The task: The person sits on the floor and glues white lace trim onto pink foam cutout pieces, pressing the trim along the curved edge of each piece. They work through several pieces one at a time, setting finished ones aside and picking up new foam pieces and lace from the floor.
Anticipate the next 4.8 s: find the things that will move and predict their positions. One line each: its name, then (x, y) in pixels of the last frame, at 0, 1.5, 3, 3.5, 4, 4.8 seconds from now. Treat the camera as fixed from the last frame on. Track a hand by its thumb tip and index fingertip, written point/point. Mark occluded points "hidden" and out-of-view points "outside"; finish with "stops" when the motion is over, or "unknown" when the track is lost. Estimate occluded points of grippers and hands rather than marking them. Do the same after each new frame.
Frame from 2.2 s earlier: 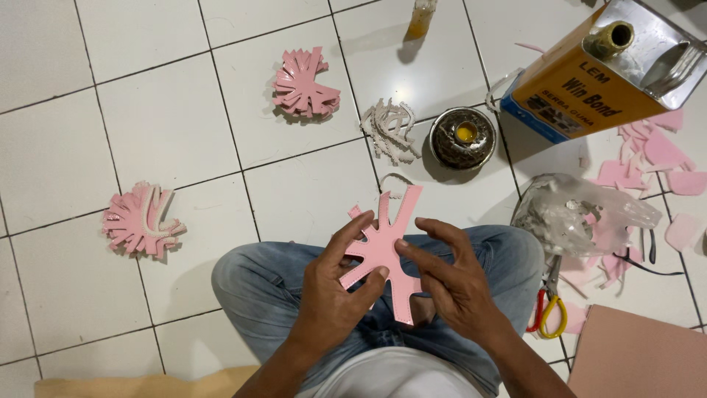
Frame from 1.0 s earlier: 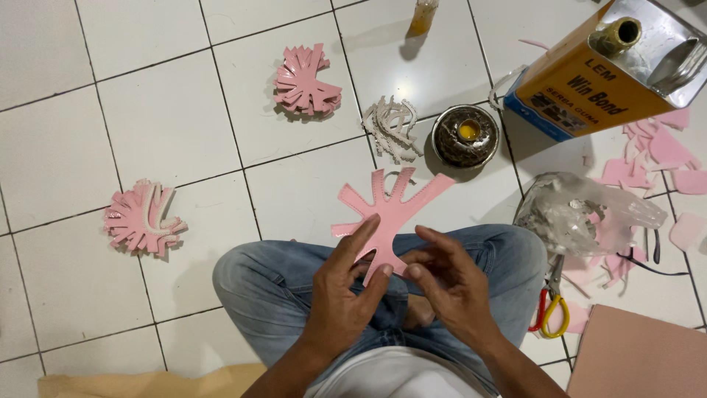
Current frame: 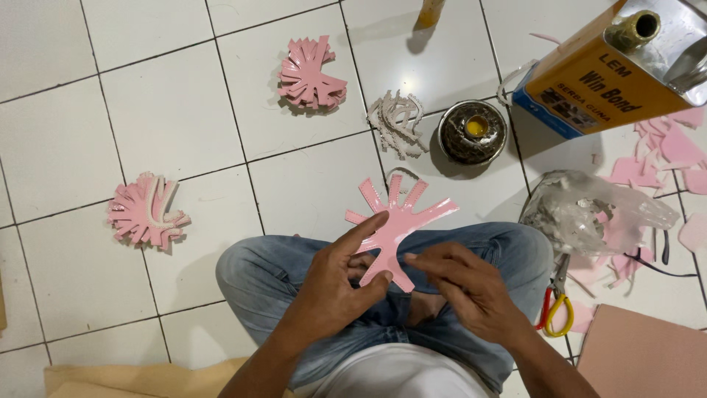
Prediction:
pink foam cutout: (394, 228) (385, 222) (351, 207) (341, 194) (355, 220) (337, 251)
left hand: (387, 277)/(386, 215) (376, 266)/(377, 208) (340, 236)/(339, 199) (343, 233)/(322, 190) (318, 217)/(308, 187) (313, 237)/(323, 234)
right hand: (440, 280)/(412, 258) (426, 294)/(401, 273) (636, 63)/(650, 57) (570, 100)/(649, 69) (396, 232)/(416, 174) (408, 173)/(419, 137)

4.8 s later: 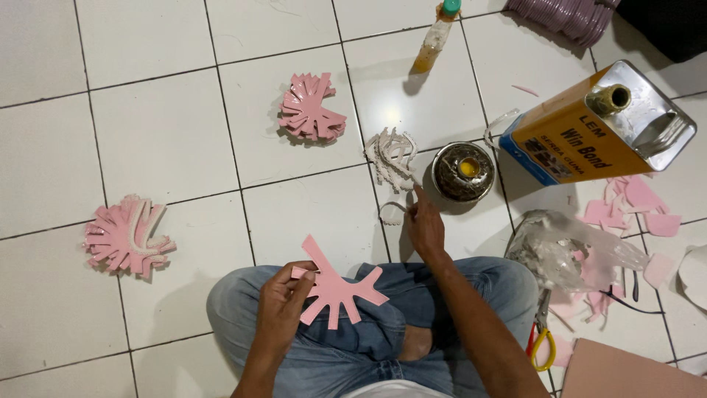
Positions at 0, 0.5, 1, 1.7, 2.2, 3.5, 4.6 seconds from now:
pink foam cutout: (334, 287) (380, 322) (398, 347) (379, 294) (385, 286) (388, 297) (280, 287)
white lace strip: (388, 207) (409, 241) (399, 264) (443, 230) (392, 308) (421, 294) (355, 255)
left hand: (311, 273)/(320, 269) (367, 293)/(378, 280) (389, 316)/(396, 304) (362, 289)/(360, 269) (382, 299)/(388, 300) (395, 310)/(398, 302) (283, 296)/(282, 289)
right hand: (402, 209)/(413, 176) (426, 234)/(438, 186) (409, 260)/(425, 208) (463, 275)/(487, 226) (438, 310)/(475, 248) (445, 305)/(487, 260) (386, 245)/(406, 213)

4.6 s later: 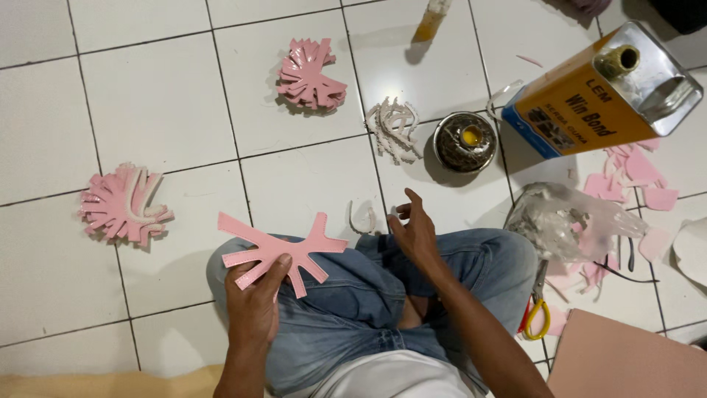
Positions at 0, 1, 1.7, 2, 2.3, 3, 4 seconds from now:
pink foam cutout: (281, 251) (360, 236) (356, 240) (355, 240) (352, 238) (356, 246) (358, 248)
white lace strip: (355, 224) (374, 252) (375, 244) (380, 243) (361, 247) (373, 256) (367, 256)
left hand: (284, 259)/(282, 253) (368, 249)/(379, 225) (372, 255)/(377, 255) (375, 250)/(381, 246) (374, 245)/(381, 241) (376, 258)/(385, 245) (378, 258)/(387, 253)
right hand: (386, 215)/(407, 183) (400, 231)/(439, 176) (407, 235)/(445, 189) (407, 237)/(443, 194) (410, 236)/(449, 193) (415, 238)/(447, 193) (403, 251)/(427, 191)

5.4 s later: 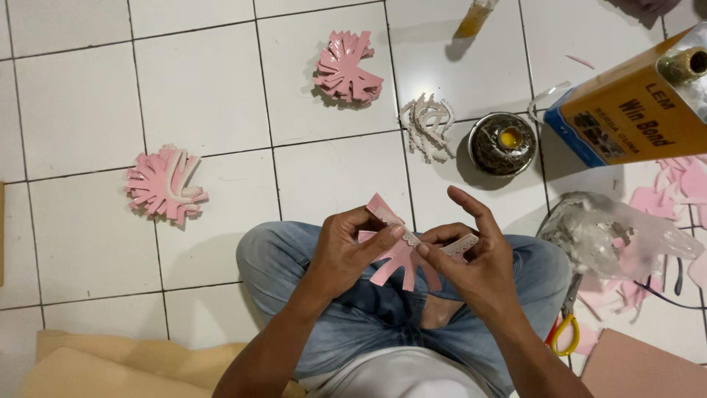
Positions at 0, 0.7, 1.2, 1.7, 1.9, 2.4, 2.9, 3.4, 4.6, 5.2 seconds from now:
pink foam cutout: (401, 250) (399, 252) (391, 256) (396, 221) (400, 228) (412, 236) (400, 222) (391, 249) (401, 251) (413, 240)
white lace strip: (415, 241) (406, 237) (399, 248) (410, 226) (413, 240) (426, 247) (417, 227) (413, 246) (416, 248) (417, 227)
left hand: (399, 232)/(399, 231) (384, 219)/(389, 219) (378, 221)/(383, 222) (384, 230)/(394, 226) (383, 233)/(393, 228) (400, 241)/(407, 236) (386, 235)/(383, 218) (406, 276)/(408, 244) (407, 255)/(406, 249) (407, 241)/(412, 245)
right hand: (425, 250)/(451, 193) (424, 254)/(447, 200) (432, 274)/(453, 218) (459, 238)/(458, 203) (451, 245)/(447, 202) (427, 266)/(444, 200) (447, 263)/(488, 191) (452, 264)/(503, 196) (461, 244)/(496, 184) (448, 241)/(527, 192)

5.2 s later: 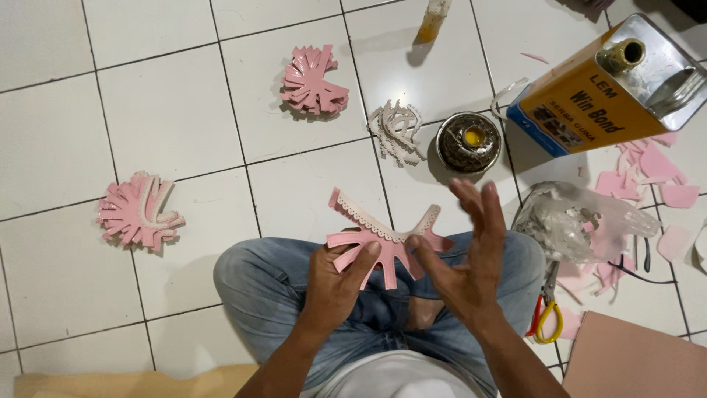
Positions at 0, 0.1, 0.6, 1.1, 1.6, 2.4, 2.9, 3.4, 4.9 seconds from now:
pink foam cutout: (381, 244) (383, 244) (391, 253) (392, 256) (392, 260) (384, 271) (381, 269) (382, 285) (386, 218)
white lace strip: (384, 231) (386, 231) (389, 232) (392, 234) (390, 239) (382, 248) (386, 252) (392, 279) (391, 231)
left hand: (377, 245)/(384, 249) (379, 246)/(384, 249) (391, 257)/(392, 251) (392, 259)/(396, 255) (387, 266)/(381, 238) (372, 239)/(375, 240) (380, 247)/(377, 244) (386, 259)/(380, 255) (371, 234)/(378, 225)
right hand: (415, 242)/(480, 187) (409, 247)/(456, 202) (393, 250)/(429, 176) (395, 256)/(427, 175) (400, 250)/(432, 167) (392, 265)/(417, 181) (393, 255)/(415, 183) (396, 240)/(417, 174) (418, 220)/(420, 187)

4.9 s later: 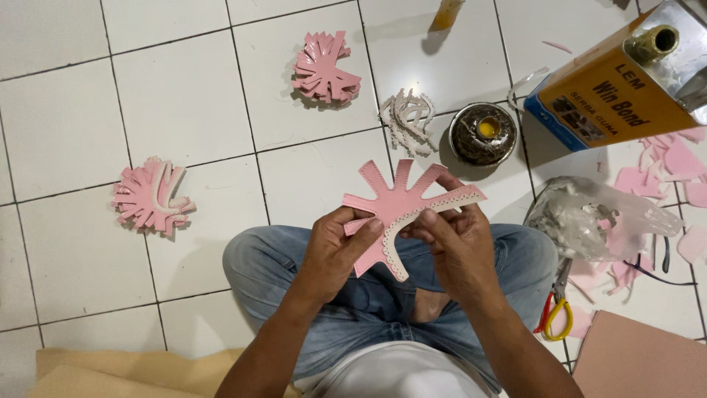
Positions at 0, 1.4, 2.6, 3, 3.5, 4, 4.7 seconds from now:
pink foam cutout: (394, 209) (369, 229) (380, 248) stops
white lace strip: (400, 222) (381, 224) (388, 240) (388, 238) (390, 233) (391, 241) (387, 235)
left hand: (379, 224)/(387, 215) (362, 252)/(364, 224) (389, 249)/(390, 244) (388, 249)/(387, 248) (393, 246)/(393, 251) (376, 234)/(379, 233) (335, 210)/(350, 212)
right hand: (427, 211)/(431, 178) (428, 231)/(457, 172) (426, 242)/(447, 183) (431, 237)/(454, 177) (413, 243)/(435, 180) (418, 247)/(440, 183) (413, 244)/(431, 188)

